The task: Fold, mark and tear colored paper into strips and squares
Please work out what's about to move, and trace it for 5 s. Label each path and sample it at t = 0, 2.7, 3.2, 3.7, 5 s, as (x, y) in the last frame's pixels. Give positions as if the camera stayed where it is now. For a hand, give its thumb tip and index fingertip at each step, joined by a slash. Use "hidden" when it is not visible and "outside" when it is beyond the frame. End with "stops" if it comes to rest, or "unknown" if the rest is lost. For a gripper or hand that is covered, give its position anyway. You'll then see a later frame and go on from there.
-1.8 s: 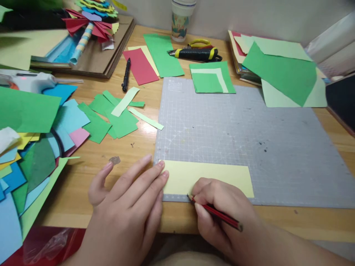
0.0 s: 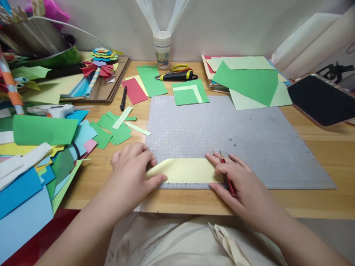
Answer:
red and black pencil: (227, 176) (237, 177) (227, 147) (222, 148) (221, 148)
pale yellow paper strip: (183, 171) (216, 152) (210, 149) stops
right hand: (214, 182)/(217, 181) (232, 182)/(227, 185) (215, 153)/(217, 157) (214, 154)/(218, 156) (215, 154)/(215, 154)

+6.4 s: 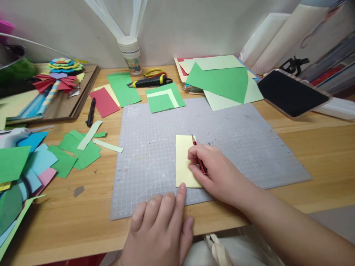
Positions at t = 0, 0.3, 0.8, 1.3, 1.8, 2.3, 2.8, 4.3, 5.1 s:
red and black pencil: (199, 156) (199, 156) (199, 156) (199, 156) (199, 155) (199, 156) (217, 194) (219, 218) (217, 187)
left hand: (186, 214)/(184, 187) (187, 215)/(185, 187) (186, 213)/(184, 187) (185, 213)/(182, 188) (185, 213)/(181, 188) (186, 213)/(182, 189) (186, 215)/(185, 194) (183, 205)/(184, 193) (186, 183)/(187, 181)
right hand: (194, 164)/(193, 166) (194, 164)/(192, 165) (194, 163)/(192, 165) (194, 163)/(192, 165) (194, 163)/(192, 165) (194, 163)/(191, 164) (201, 189)/(193, 184) (215, 220)/(205, 203) (207, 193)/(206, 195)

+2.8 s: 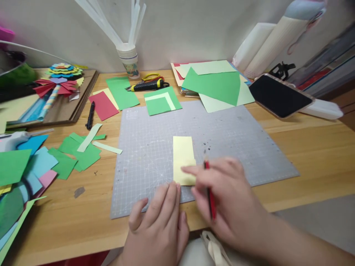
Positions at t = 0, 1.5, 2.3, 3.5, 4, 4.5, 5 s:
red and black pencil: (210, 189) (214, 213) (211, 184) (198, 167) (210, 161) (210, 173) (204, 188)
pale yellow paper strip: (184, 160) (186, 161) (186, 160) (183, 156) (185, 168) (183, 172) (179, 174)
left hand: (183, 211)/(182, 191) (180, 201)/(181, 191) (182, 181)/(184, 179) (182, 172)/(185, 169) (181, 170)/(182, 172) (178, 173)/(181, 180) (180, 187)/(186, 195)
right hand: (196, 186)/(189, 181) (210, 216)/(201, 199) (202, 190)/(201, 191) (194, 181)/(191, 180) (194, 173)/(199, 170) (194, 176)/(188, 181) (198, 190)/(192, 194)

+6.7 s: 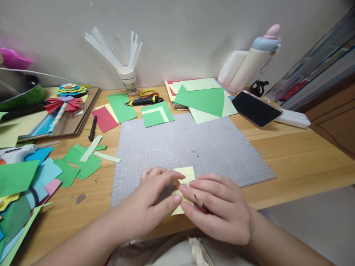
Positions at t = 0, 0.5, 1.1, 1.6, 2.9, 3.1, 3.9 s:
red and black pencil: (199, 202) (220, 179) (194, 166) (197, 160) (191, 171) (190, 172) (190, 175)
pale yellow paper strip: (184, 186) (177, 192) (171, 184) (173, 204) (175, 211) (178, 212) (173, 214)
left hand: (181, 195)/(186, 180) (172, 182)/(174, 168) (169, 167)/(160, 156) (165, 169)/(159, 172) (168, 182)/(170, 185) (166, 183)/(167, 189) (169, 184)/(170, 191)
right hand: (186, 200)/(185, 209) (189, 204)/(200, 193) (173, 171)/(186, 170) (182, 165)/(193, 163) (178, 182)/(183, 178) (177, 184)/(183, 181) (180, 184)/(184, 186)

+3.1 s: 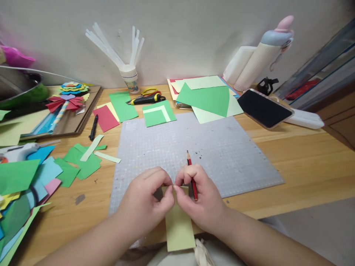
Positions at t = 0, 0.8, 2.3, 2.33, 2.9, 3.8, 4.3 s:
red and black pencil: (192, 177) (192, 180) (216, 162) (216, 162) (216, 165) (220, 170) (234, 171)
pale yellow paper strip: (179, 219) (173, 222) (179, 173) (180, 173) (183, 173) (185, 174) (201, 175)
left hand: (167, 187)/(168, 193) (169, 188)/(170, 196) (153, 163)/(153, 152) (154, 164)/(154, 153) (157, 170)/(167, 162) (158, 165)/(160, 165) (157, 165)/(152, 154)
right hand: (179, 188)/(184, 186) (181, 188)/(186, 192) (203, 166)/(208, 166) (204, 166)/(209, 165) (211, 168)/(210, 167) (211, 172)/(214, 174) (222, 173)/(228, 178)

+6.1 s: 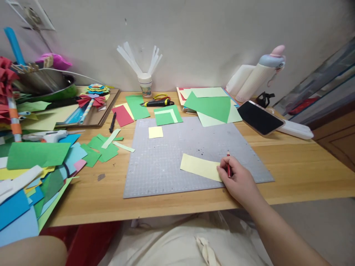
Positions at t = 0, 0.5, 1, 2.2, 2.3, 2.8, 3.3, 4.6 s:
red and black pencil: (229, 166) (195, 169) (182, 170) (181, 169) stops
pale yellow paper strip: (202, 168) (168, 179) (157, 183) (155, 182) (155, 182) (153, 182) stops
right hand: (219, 168)/(222, 170) (187, 172)/(189, 174) (172, 173)/(177, 175) (171, 175)/(175, 176) (171, 175)/(175, 177) (172, 176)/(174, 179) stops

